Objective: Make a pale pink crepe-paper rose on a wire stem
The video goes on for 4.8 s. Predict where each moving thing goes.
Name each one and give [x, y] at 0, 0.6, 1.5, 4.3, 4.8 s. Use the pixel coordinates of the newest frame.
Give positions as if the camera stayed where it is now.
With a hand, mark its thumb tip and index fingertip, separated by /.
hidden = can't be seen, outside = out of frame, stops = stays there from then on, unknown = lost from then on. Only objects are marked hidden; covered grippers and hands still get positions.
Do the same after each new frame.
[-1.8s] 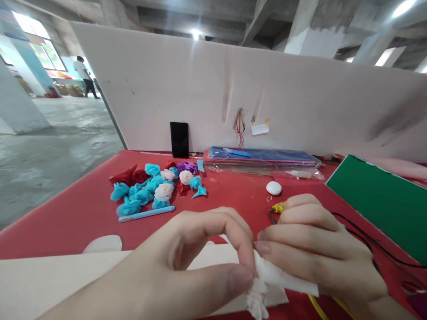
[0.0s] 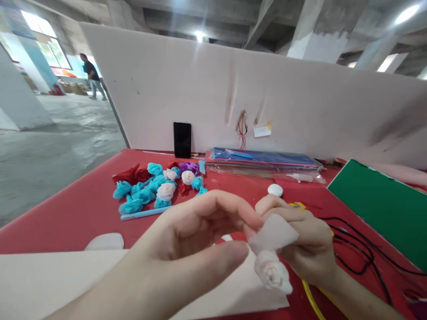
pale pink crepe-paper rose on a wire stem: [271, 265] [275, 217] [267, 234] [227, 256] [230, 254]
left hand: [257, 239]/[264, 234] [252, 226]/[262, 208] [264, 234]/[266, 234] unknown
right hand: [271, 252]/[265, 267] [242, 226]/[242, 246] [250, 226]/[235, 261] [252, 248]/[250, 284] [257, 249]/[243, 283]

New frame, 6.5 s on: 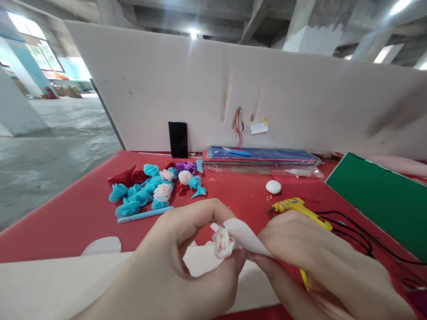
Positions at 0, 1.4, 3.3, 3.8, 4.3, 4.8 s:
pale pink crepe-paper rose on a wire stem: [225, 241] [221, 253] [252, 239] [246, 232] [260, 220] [251, 226]
left hand: [229, 245]/[242, 258] [235, 260]/[225, 253] unknown
right hand: [263, 260]/[260, 268] [258, 263]/[240, 260] [234, 272]/[258, 280] [237, 273]/[240, 282] [239, 256]/[251, 268] [240, 257]/[252, 292]

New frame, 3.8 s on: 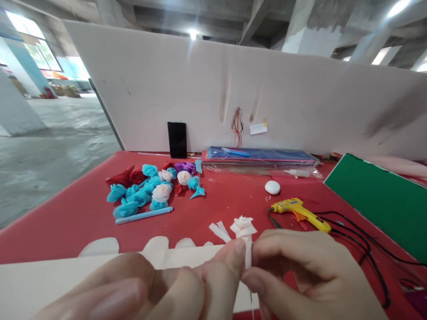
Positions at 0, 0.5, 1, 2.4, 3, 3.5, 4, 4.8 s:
pale pink crepe-paper rose on a wire stem: [244, 233] [258, 221] [249, 227] [265, 275] [266, 283] [246, 281] [242, 279] [243, 272]
right hand: [235, 275]/[237, 284] [237, 257]/[249, 269] [237, 258]/[249, 293] [261, 262]/[236, 242] [285, 250]/[246, 234] [287, 254]/[242, 238] [275, 257]/[242, 243] [246, 244]/[236, 249]

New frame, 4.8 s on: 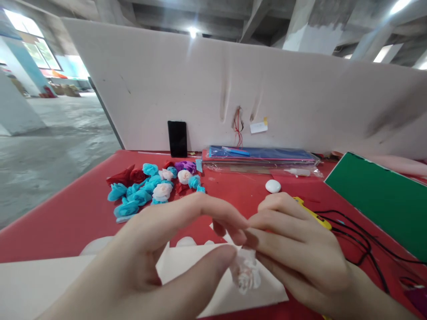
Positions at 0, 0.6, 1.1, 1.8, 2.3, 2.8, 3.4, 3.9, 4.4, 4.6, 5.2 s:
pale pink crepe-paper rose on a wire stem: [245, 271] [231, 279] [235, 272] hidden hidden [240, 255] [245, 258] [233, 254] [227, 272] [227, 272] [229, 278]
left hand: [205, 235]/[232, 241] [226, 273]/[267, 272] unknown
right hand: [247, 243]/[237, 248] [256, 251]/[245, 280] [255, 251]/[244, 281] [235, 255]/[254, 284] [230, 251]/[257, 288] [244, 251]/[249, 277] [244, 245]/[256, 280] [253, 245]/[244, 264] [254, 252]/[253, 284] [219, 263]/[235, 267] [252, 253]/[250, 288]

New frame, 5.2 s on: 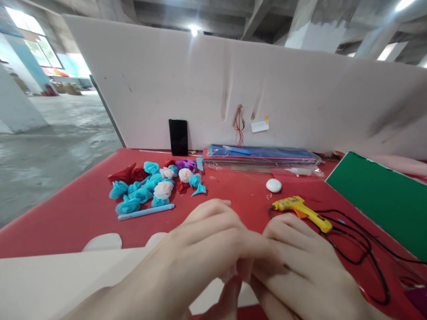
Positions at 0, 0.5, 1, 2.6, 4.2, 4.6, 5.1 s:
pale pink crepe-paper rose on a wire stem: [230, 274] [235, 263] [230, 270] [228, 244] [226, 297] [224, 308] [222, 307]
left hand: [216, 263]/[279, 272] [210, 234]/[221, 247] [209, 243]/[215, 261] [210, 232]/[238, 264] unknown
right hand: [253, 250]/[251, 284] [260, 249]/[248, 253] [253, 244]/[236, 255] [251, 252]/[247, 291] [238, 275]/[240, 307] [232, 294]/outside [231, 292]/[232, 319]

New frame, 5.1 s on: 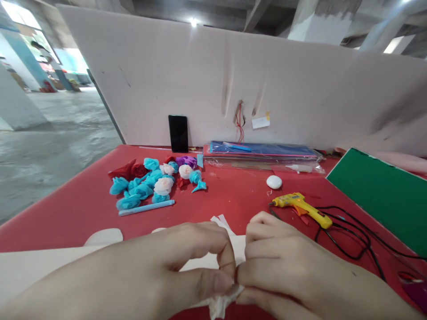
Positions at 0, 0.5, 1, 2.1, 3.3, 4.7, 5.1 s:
pale pink crepe-paper rose on a wire stem: [222, 301] [221, 282] [247, 224] [253, 248] [252, 266] [235, 252] [235, 252]
left hand: [230, 275]/[223, 292] [228, 258]/[210, 280] [219, 193]/[229, 206] [251, 253]/[243, 248] [239, 235]/[252, 252] [243, 222]/[239, 215] [240, 238]/[248, 241]
right hand: [231, 286]/[232, 312] [231, 267]/[241, 295] [243, 238]/[243, 265] [240, 256]/[233, 272] [256, 249]/[235, 246] [264, 240]/[253, 259] [261, 238]/[247, 256]

